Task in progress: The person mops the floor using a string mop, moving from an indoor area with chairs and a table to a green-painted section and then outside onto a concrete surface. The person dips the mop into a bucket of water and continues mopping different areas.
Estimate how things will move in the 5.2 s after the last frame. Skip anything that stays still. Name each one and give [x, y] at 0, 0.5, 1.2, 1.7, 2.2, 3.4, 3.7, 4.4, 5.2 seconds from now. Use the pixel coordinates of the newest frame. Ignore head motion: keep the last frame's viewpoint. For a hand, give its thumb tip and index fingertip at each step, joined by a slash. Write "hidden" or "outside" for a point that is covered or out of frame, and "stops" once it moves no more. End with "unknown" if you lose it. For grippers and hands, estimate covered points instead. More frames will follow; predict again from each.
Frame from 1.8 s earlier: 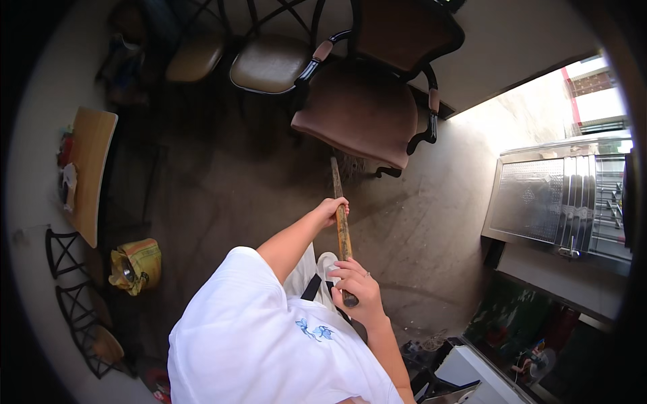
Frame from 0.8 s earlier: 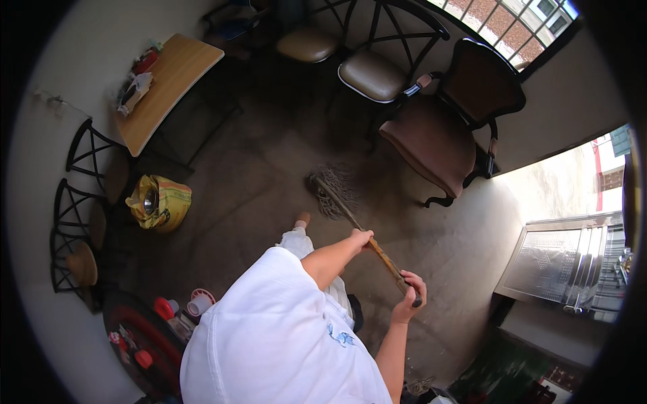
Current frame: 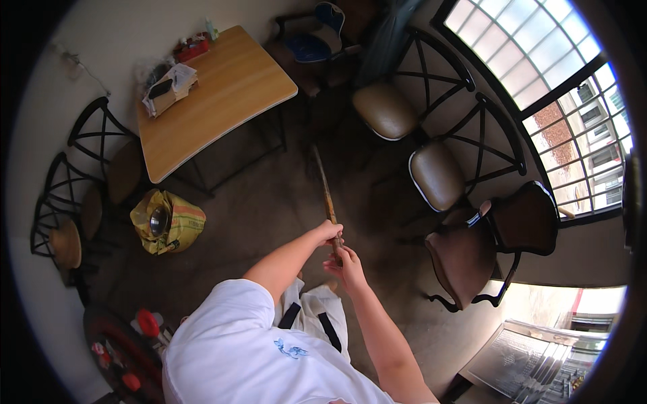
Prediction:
string mop with wooden handle: [329, 200] [347, 151] [334, 103] [330, 147] [332, 109] [323, 123] [323, 152] [348, 232] [311, 120]
left hand: [342, 229]/[341, 233] [358, 190]/[348, 195] [336, 130]/[332, 131] [346, 186]/[341, 186] [335, 122]/[330, 125] [324, 143]/[318, 140] [323, 165]/[318, 164] [356, 259]/[353, 264] [308, 131]/[305, 134]
right hand: [337, 251]/[336, 247] [351, 191]/[359, 199] [337, 134]/[341, 137] [343, 213]/[347, 218] [322, 139]/[322, 143] [309, 153]/[308, 159] [302, 200]/[301, 204] [381, 317]/[384, 316] [319, 159]/[324, 158]

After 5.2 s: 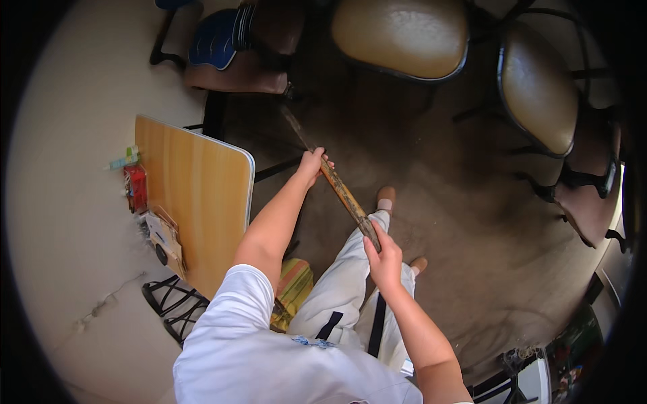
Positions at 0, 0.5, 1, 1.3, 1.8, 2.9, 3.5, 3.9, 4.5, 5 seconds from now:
string mop with wooden handle: [311, 149] [317, 170] [437, 293] [479, 357] [487, 400] [319, 393] outside outside outside outside
left hand: [322, 148]/[323, 154] [332, 182]/[325, 183] [439, 265]/[438, 269] [480, 334]/[475, 338] [484, 370]/[481, 371] [334, 358]/[337, 361] [438, 384]/[436, 385] [473, 395]/[471, 396] [430, 402]/[427, 403] [386, 392]/[385, 393]
right hand: [367, 239]/[375, 223] [366, 273]/[373, 254] [472, 379]/[479, 372] outside outside outside outside outside outside outside

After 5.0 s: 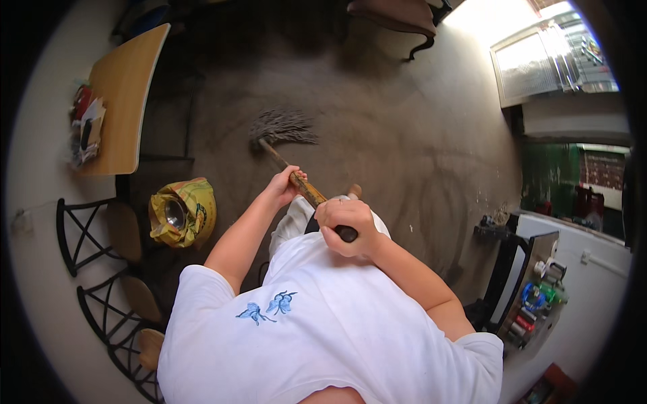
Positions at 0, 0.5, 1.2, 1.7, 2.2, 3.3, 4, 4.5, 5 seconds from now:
string mop with wooden handle: [285, 167] [360, 195] [484, 114] [509, 102] [515, 145] [480, 220] [417, 254] [395, 239] [388, 238]
left hand: [298, 166]/[299, 170] [354, 184]/[355, 186] [467, 120]/[469, 123] [496, 116]/[496, 120] [500, 145]/[500, 148] [459, 199]/[460, 198] [406, 244]/[406, 240] [391, 227]/[391, 224] [384, 221]/[385, 219]
right hand: [326, 228]/[334, 231] [434, 180]/[437, 189] [536, 120]/[538, 127] [542, 122]/[544, 125] [557, 169]/[557, 171] [527, 186]/[525, 188] [419, 230]/[420, 232] [360, 247]/[346, 242] [345, 246]/[336, 249]

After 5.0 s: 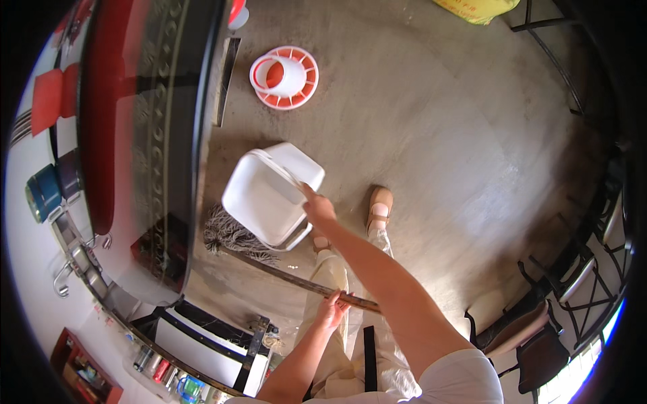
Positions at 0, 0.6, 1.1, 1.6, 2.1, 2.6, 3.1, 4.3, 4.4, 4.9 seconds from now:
string mop with wooden handle: [308, 287] [315, 292] [320, 293] [241, 359] outside [194, 402] [235, 373] [554, 358] [555, 360] outside
white square plastic bucket: [272, 194] [373, 64] [348, 24] stops
left hand: [339, 290]/[342, 292] [337, 294]/[342, 295] [336, 293]/[340, 295] [270, 309]/[277, 313] [233, 361]/[242, 371] [253, 329]/[262, 335] [287, 313]/[293, 311] [552, 288]/[546, 290] [557, 288]/[552, 291] [466, 370]/[465, 370]
right hand: [309, 203]/[307, 181] [431, 97]/[435, 84] [381, 98]/[385, 91] outside unknown

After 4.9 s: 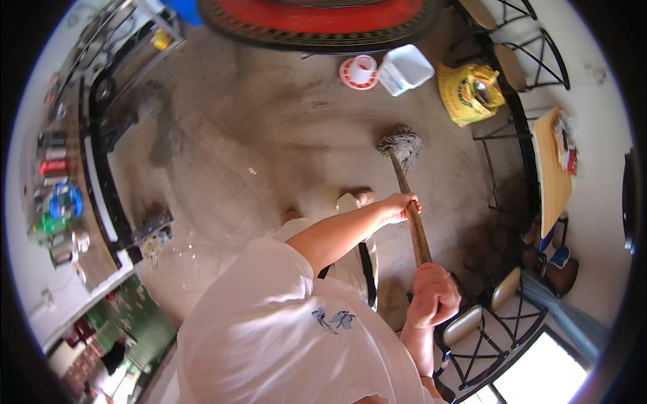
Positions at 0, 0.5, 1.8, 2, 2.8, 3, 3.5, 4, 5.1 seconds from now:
string mop with wooden handle: [405, 190] [224, 239] [293, 350] [256, 361] [188, 376] [191, 374] [189, 368] [158, 370] [121, 336]
left hand: [417, 198]/[416, 201] [265, 221]/[269, 225] [326, 302]/[328, 303] [282, 311]/[285, 313] [194, 347]/[195, 348] [197, 348]/[198, 349] [199, 345]/[197, 343] [166, 350]/[165, 349] [121, 329]/[122, 327]
right hand: [428, 289]/[425, 294] [270, 314]/[280, 324] outside outside [179, 399]/[176, 399] [163, 384]/[163, 383] [147, 372]/[147, 370] [127, 374]/[126, 372] [117, 336]/[117, 334]

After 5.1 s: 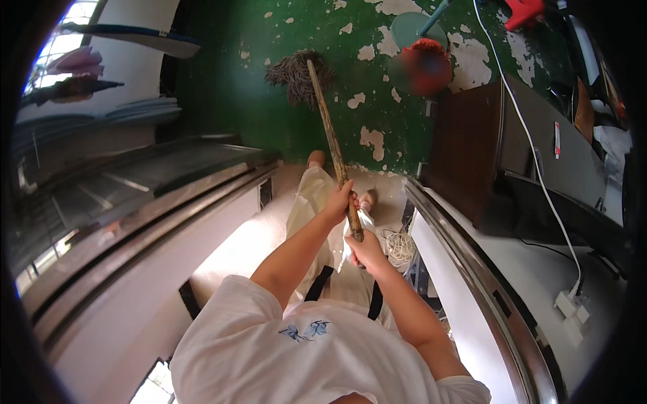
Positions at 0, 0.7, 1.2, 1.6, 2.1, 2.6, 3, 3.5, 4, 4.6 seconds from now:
string mop with wooden handle: [333, 143] [302, 59] [351, 215] [379, 237] [370, 276] [344, 221] [262, 119] [220, 110] [215, 60] [197, 13]
left hand: [352, 180]/[352, 184] [309, 80]/[307, 86] [348, 250]/[340, 241] [368, 252]/[362, 250] [365, 276]/[359, 277] [346, 223]/[339, 223] [280, 136]/[275, 139] [245, 117]/[245, 120] [237, 67]/[243, 68] [206, 34]/[211, 32]
right hand: [348, 237]/[352, 241] [297, 120]/[295, 124] [324, 314]/[321, 314] [321, 303]/[323, 305] [322, 338]/[322, 337] [280, 307]/[284, 313] [249, 201]/[255, 206] [251, 112]/[246, 118] [235, 21]/[237, 18] outside

